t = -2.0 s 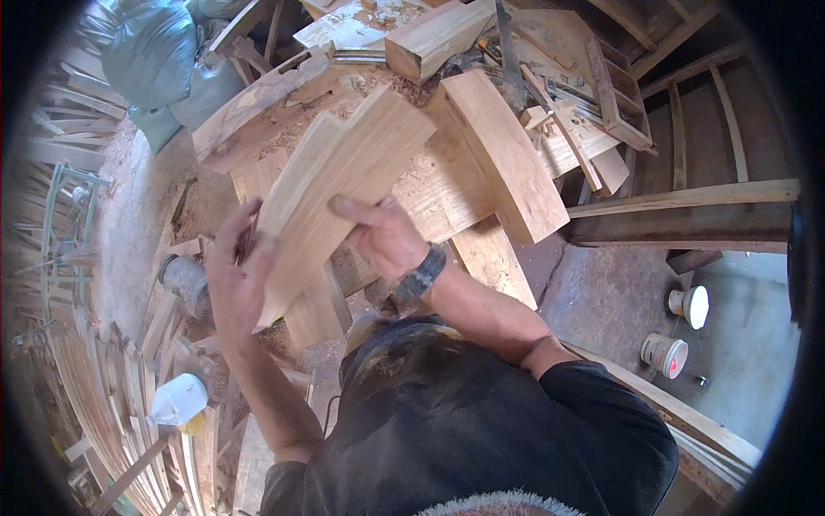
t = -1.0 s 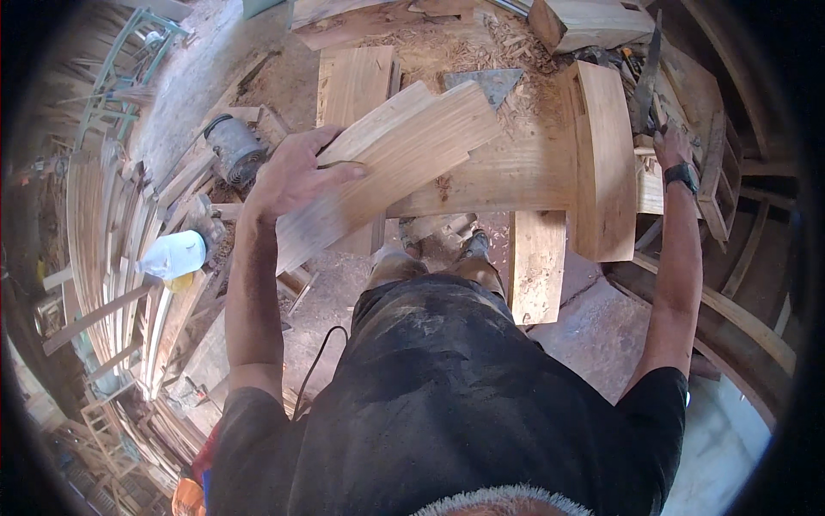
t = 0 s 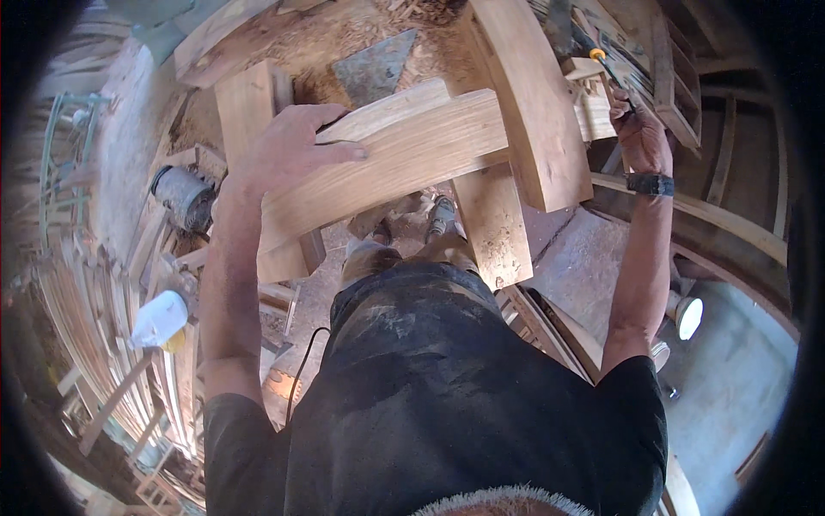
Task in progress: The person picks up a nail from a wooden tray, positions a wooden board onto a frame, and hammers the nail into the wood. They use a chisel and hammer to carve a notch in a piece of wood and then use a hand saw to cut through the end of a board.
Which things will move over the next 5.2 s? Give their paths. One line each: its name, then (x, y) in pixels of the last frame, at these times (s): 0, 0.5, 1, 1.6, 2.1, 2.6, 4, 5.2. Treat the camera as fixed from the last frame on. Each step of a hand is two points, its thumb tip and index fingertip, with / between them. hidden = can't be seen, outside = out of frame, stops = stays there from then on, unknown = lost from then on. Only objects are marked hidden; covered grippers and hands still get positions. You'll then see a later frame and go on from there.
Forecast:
curved wooden board with notched ends: (376, 157) (430, 127) (436, 119) (437, 127) (436, 129) (438, 125) (429, 122) (429, 120)
chisel with black and yellow handle: (614, 80) (667, 114) (657, 135) (649, 143) (642, 134) (653, 138) (640, 107) (641, 101)
left hand: (360, 151)/(347, 122) (424, 122)/(410, 72) (435, 131)/(416, 87) (440, 141)/(415, 107) (441, 144)/(425, 109) (440, 140)/(417, 106) (449, 135)/(428, 95) (444, 138)/(426, 98)
right hand: (633, 91)/(620, 84) (666, 118)/(658, 98) (663, 114)/(651, 91) (661, 139)/(644, 120) (669, 148)/(632, 131) (698, 152)/(677, 122) (611, 82)/(615, 79) (641, 80)/(624, 78)

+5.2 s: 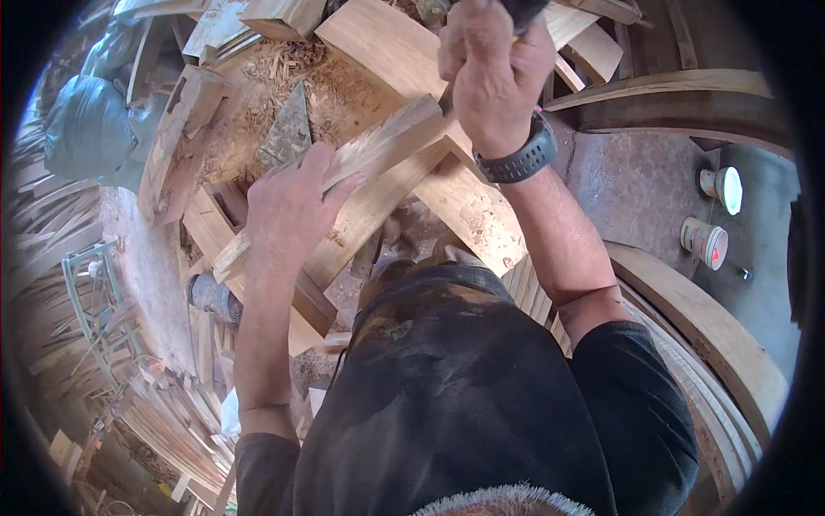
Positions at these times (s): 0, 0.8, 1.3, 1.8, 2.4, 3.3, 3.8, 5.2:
curved wooden board with notched ends: (338, 174) (325, 194) (343, 159) (331, 157) (324, 165) (296, 249) (297, 293) (293, 350)
chisel with black and yellow handle: (496, 28) (362, 107) outside outside outside outside outside hidden
left hand: (360, 182)/(325, 156) (360, 175)/(326, 151) (350, 154)/(316, 125) (339, 141)/(311, 113) (331, 150)/(303, 125) (272, 260)/(276, 262) (275, 301)/(283, 299) (275, 360)/(282, 347)
right hand: (476, 5)/(461, 17) (375, 127)/(358, 84) outside outside outside outside (484, 52)/(459, 40) outside

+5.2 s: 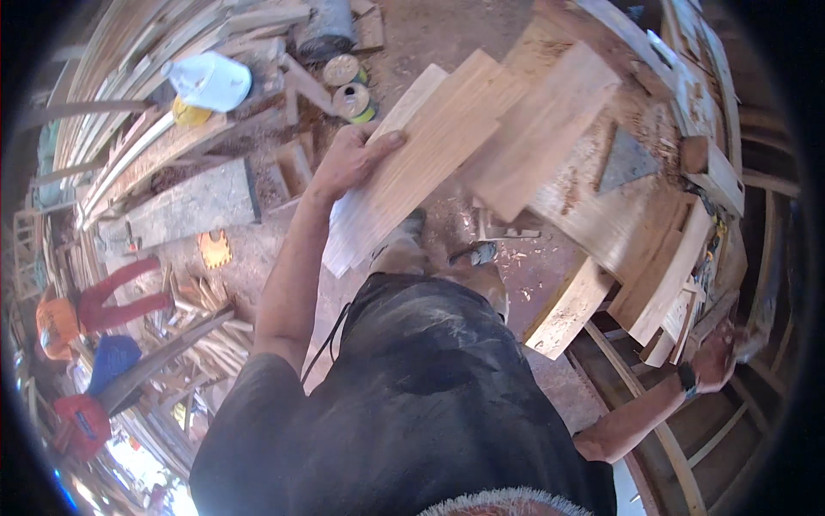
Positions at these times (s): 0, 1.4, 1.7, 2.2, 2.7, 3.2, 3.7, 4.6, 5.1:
curved wooden board with notched ends: (412, 155) (237, 226) (229, 217) (234, 203) stops
hand saw: (757, 322) (280, 213) (244, 203) (239, 200) (239, 205) (237, 212) (232, 209) (248, 199) (237, 201)
left hand: (401, 132)/(399, 134) (246, 208)/(246, 206) (240, 204)/(239, 198) (257, 187)/(254, 176) (272, 187)/(270, 178) stops
right hand: (731, 345)/(740, 328) (315, 260)/(330, 259) (275, 243)/(287, 237) (262, 239)/(276, 233) (259, 246)/(270, 239) (254, 250)/(266, 242) (254, 245)/(264, 235) (269, 226)/(277, 225) (258, 232)/(268, 227)

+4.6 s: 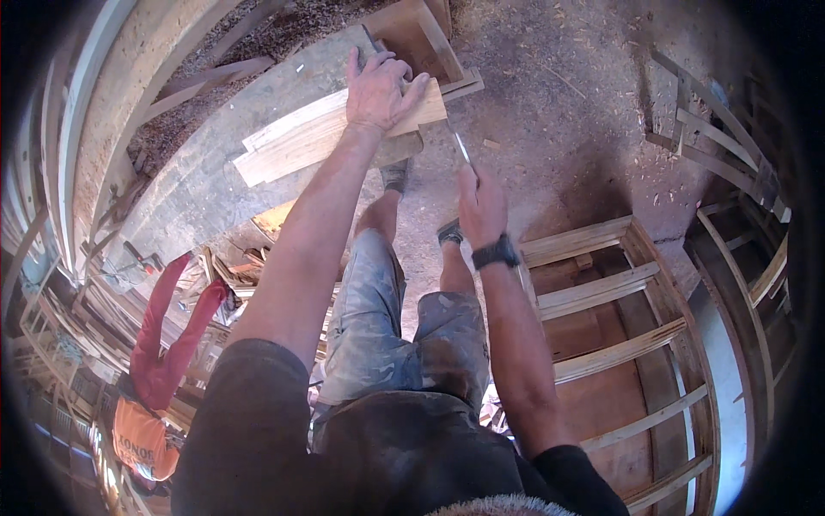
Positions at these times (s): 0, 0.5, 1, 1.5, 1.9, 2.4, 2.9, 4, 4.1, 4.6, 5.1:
hand saw: (447, 119) (457, 135) (455, 120) (450, 117) (444, 92) (447, 94) (443, 105) (465, 181) (455, 119) (449, 86) (449, 79)
left hand: (431, 76)/(408, 69) (431, 77)/(407, 67) (431, 76)/(406, 66) (430, 79)/(406, 69) (419, 70)/(408, 60) (409, 65)/(401, 34) (407, 69)/(395, 31) (407, 69)/(392, 28) unknown
right hand: (466, 164)/(467, 155) (474, 190)/(479, 169) (477, 173)/(481, 148) (470, 178)/(477, 155) (461, 143)/(466, 120) (466, 149)/(466, 136) (465, 161)/(469, 139) (480, 231)/(482, 203) (468, 177)/(468, 163) (468, 141)/(466, 129) (466, 130)/(465, 121)

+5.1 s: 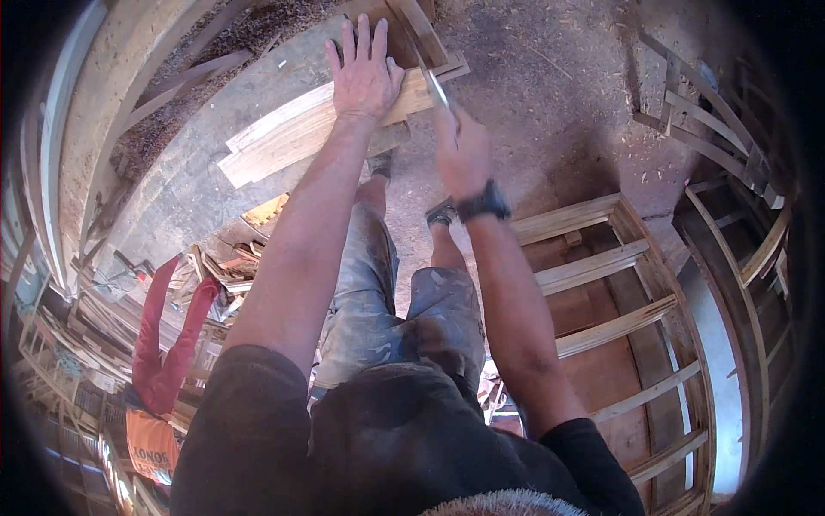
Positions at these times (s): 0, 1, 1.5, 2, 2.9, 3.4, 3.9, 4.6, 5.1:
hand saw: (425, 71) (424, 74) (421, 75) (419, 75) (426, 72) (426, 73) (423, 72) (451, 176) (451, 173)
right hand: (445, 122)/(444, 112) (441, 119)/(442, 114) (436, 116)/(435, 115) (436, 111)/(435, 107) (446, 115)/(444, 111) (441, 109)/(438, 106) (438, 113)/(437, 101) (469, 219)/(466, 198) (470, 222)/(466, 198)

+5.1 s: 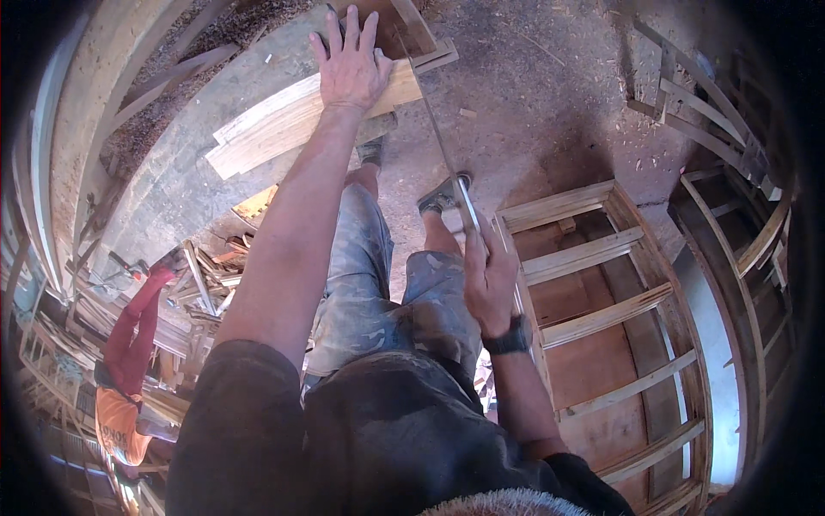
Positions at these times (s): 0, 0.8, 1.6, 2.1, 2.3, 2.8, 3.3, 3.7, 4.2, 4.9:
hand saw: (449, 161) (432, 123) (425, 61) (422, 68) (447, 158) (449, 163) (452, 166) (437, 130) (440, 135) (412, 64)
left hand: (380, 50)/(373, 9) (376, 49)/(366, 11) (392, 47)/(385, 8) (387, 48)/(381, 10) (378, 50)/(371, 12) (376, 50)/(368, 14) (380, 51)/(370, 20) (378, 52)/(368, 23) (381, 56)/(372, 32) (370, 45)/(348, 17)
right hand: (468, 213)/(464, 188) (450, 170)/(447, 157) (444, 105)/(441, 101) (437, 114)/(439, 110) (462, 205)/(460, 180) (461, 211)/(466, 183) (466, 212)/(471, 178) (447, 170)/(451, 154) (453, 174)/(454, 157) (420, 94)/(421, 87)

